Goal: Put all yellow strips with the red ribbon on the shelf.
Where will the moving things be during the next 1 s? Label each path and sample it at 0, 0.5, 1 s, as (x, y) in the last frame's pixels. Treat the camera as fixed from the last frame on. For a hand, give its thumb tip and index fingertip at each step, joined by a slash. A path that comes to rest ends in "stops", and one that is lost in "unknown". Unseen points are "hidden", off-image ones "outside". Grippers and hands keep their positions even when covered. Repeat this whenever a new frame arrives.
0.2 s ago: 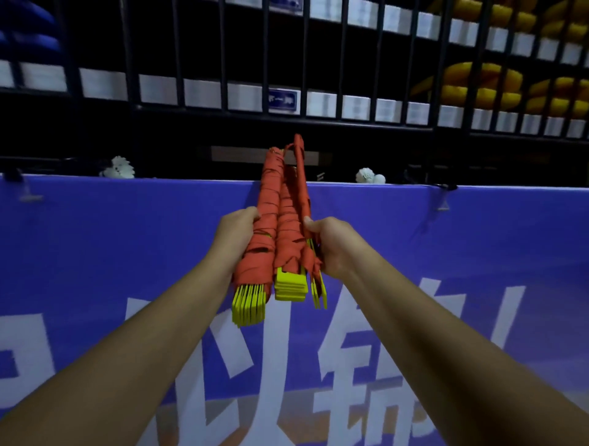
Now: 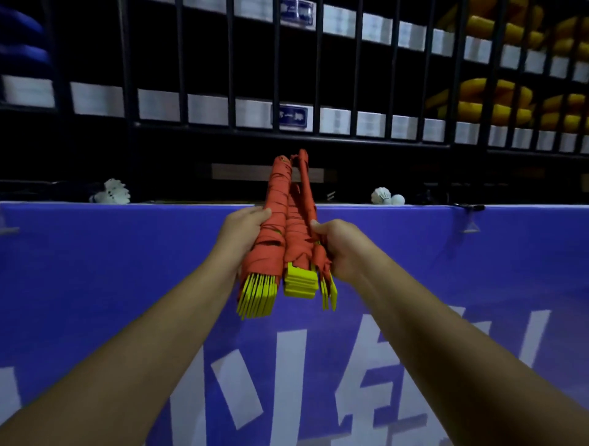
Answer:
bundle of yellow strips with red ribbon: (290, 241) (281, 199) (278, 198)
left hand: (269, 213)/(270, 211) (258, 188)/(264, 195) (272, 194)/(266, 168)
right hand: (309, 228)/(300, 227) (296, 185)/(289, 193) (302, 163)/(284, 187)

